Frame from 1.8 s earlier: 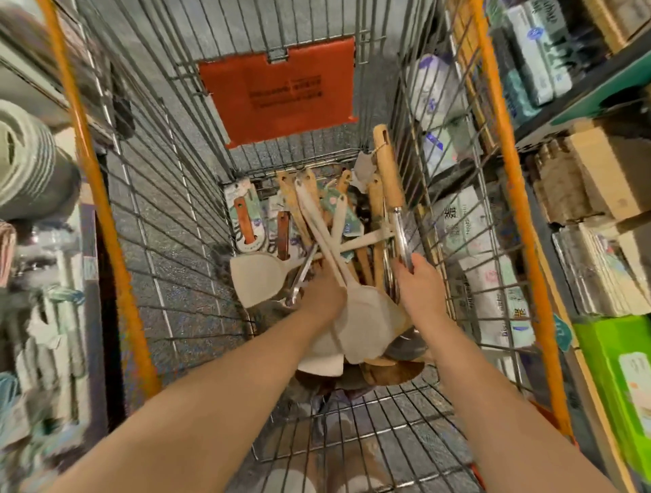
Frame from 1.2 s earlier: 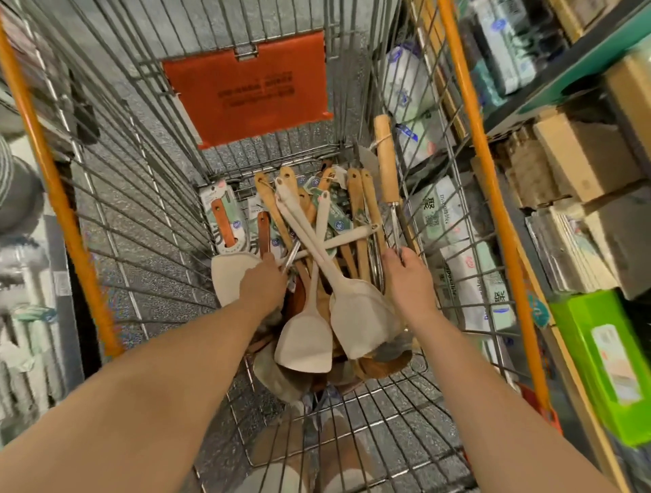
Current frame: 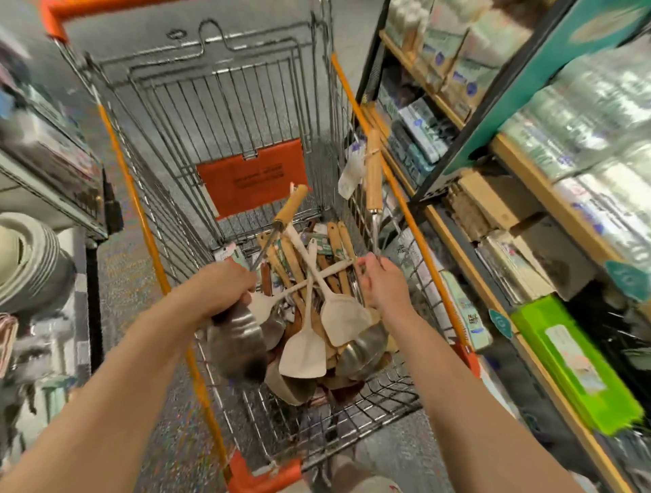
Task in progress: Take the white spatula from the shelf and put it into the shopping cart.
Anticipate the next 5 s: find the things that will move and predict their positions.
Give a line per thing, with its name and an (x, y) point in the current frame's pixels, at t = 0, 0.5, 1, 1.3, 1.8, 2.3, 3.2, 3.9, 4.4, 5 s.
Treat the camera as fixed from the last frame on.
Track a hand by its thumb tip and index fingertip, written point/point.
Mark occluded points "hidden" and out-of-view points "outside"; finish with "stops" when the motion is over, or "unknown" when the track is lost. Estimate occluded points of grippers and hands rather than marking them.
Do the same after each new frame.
steel ladle with wooden handle and white tag: (373, 254) outside hidden hidden hidden hidden hidden hidden hidden hidden
steel ladle with wooden handle: (252, 276) outside hidden hidden hidden hidden hidden hidden hidden hidden
left hand: (250, 278)/(248, 299) (579, 345)/(594, 367) unknown
right hand: (366, 254)/(353, 264) outside unknown

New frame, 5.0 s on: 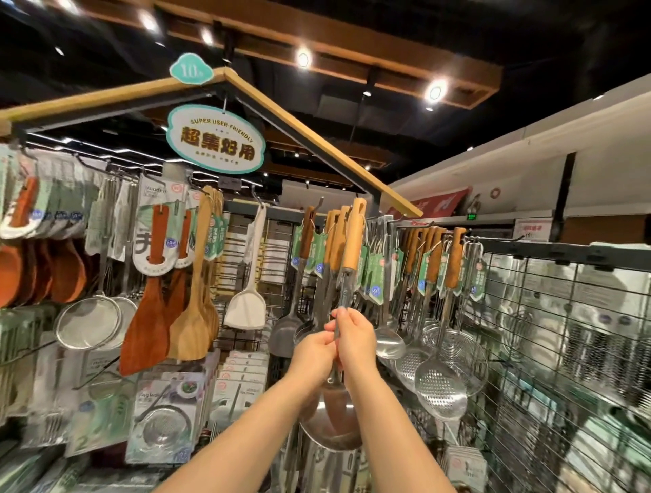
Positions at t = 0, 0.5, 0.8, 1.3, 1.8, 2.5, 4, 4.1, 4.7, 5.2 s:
steel ladle with wooden handle: (342, 320) (339, 315) (333, 308) (325, 299) stops
left hand: (337, 343)/(349, 352) (336, 338)/(345, 346) (332, 323)/(331, 341) (321, 316)/(323, 335) (314, 321)/(318, 320) outside unknown
right hand: (339, 311)/(327, 319) (338, 307)/(328, 315) (327, 302)/(318, 315) (327, 296)/(317, 310) (326, 334)/(332, 332) outside unknown

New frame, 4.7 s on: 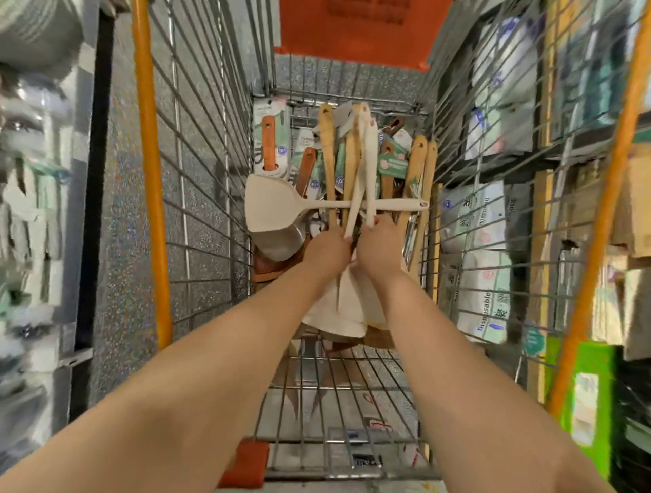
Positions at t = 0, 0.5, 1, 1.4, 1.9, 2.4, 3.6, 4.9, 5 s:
white spatula: (370, 224) (475, 275) hidden hidden hidden hidden hidden hidden hidden
white spatula with white tag: (348, 234) (431, 278) hidden hidden hidden hidden hidden hidden hidden
left hand: (350, 235)/(345, 238) (446, 270)/(426, 271) unknown
right hand: (369, 227)/(368, 224) (475, 260)/(468, 245) unknown

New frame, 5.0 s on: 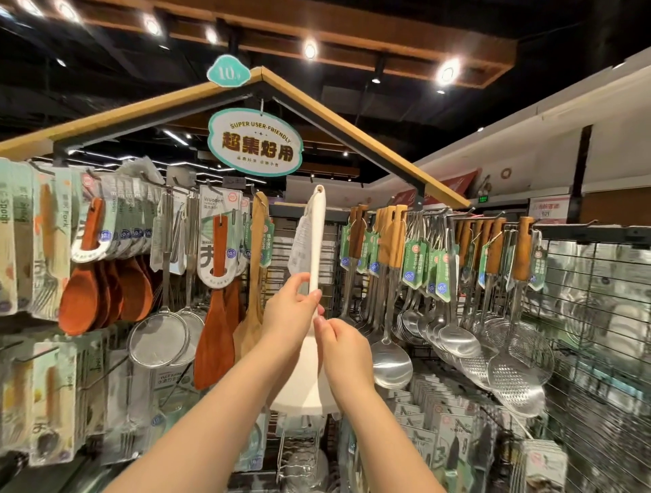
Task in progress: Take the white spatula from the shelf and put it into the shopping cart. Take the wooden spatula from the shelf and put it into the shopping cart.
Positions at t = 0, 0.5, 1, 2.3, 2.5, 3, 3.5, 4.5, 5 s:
white spatula with white tag: (311, 301) (309, 295) (310, 285) (302, 279) stops
left hand: (315, 288)/(315, 274) (308, 287)/(310, 279) (306, 295)/(297, 295) (264, 348)/(272, 336) (238, 378)/(249, 361) unknown
right hand: (320, 313)/(320, 343) (312, 344)/(315, 344) (318, 341)/(317, 355) (290, 374)/(301, 371) (275, 399)/(289, 383) unknown

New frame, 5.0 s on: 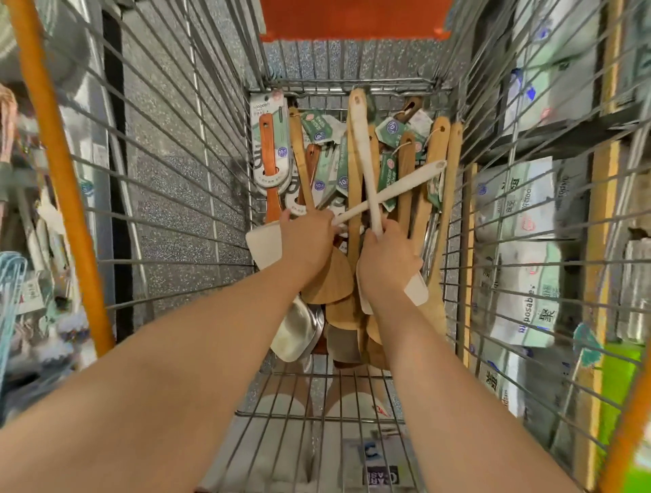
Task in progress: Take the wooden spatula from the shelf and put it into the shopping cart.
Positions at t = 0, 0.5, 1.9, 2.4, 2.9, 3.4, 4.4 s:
white spatula with tag: (341, 218) (351, 287) hidden hidden hidden hidden hidden
white spatula: (374, 208) (391, 290) hidden hidden hidden hidden hidden
left hand: (338, 219)/(328, 227) (370, 262)/(355, 270) unknown
right hand: (377, 227)/(379, 223) (372, 272)/(381, 269) unknown

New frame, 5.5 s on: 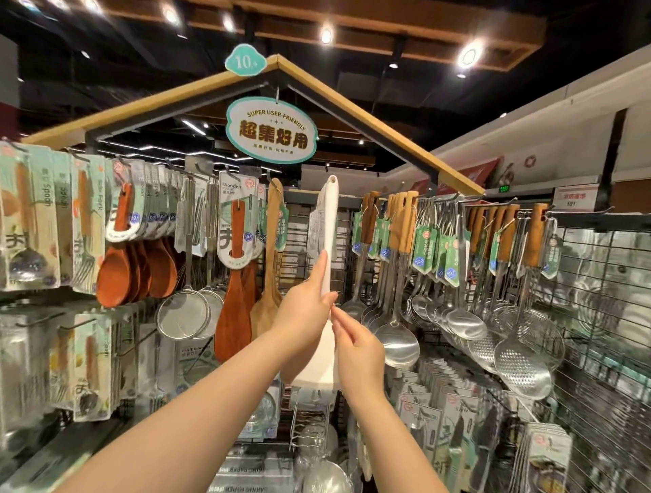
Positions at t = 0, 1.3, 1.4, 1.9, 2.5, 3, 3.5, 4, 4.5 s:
white spatula with tag: (324, 283) (321, 277) (321, 276) (314, 271) (318, 265) (321, 265) (321, 265) hidden hidden
left hand: (334, 286)/(321, 242) (333, 277)/(324, 239) (333, 277)/(325, 240) (318, 296)/(318, 251) (304, 305)/(296, 280) (159, 425)/(182, 449) unknown
right hand: (333, 320)/(328, 304) (340, 304)/(331, 293) (338, 302)/(330, 292) (331, 302)/(331, 313) (322, 306)/(336, 294) (238, 458)/(235, 428) unknown

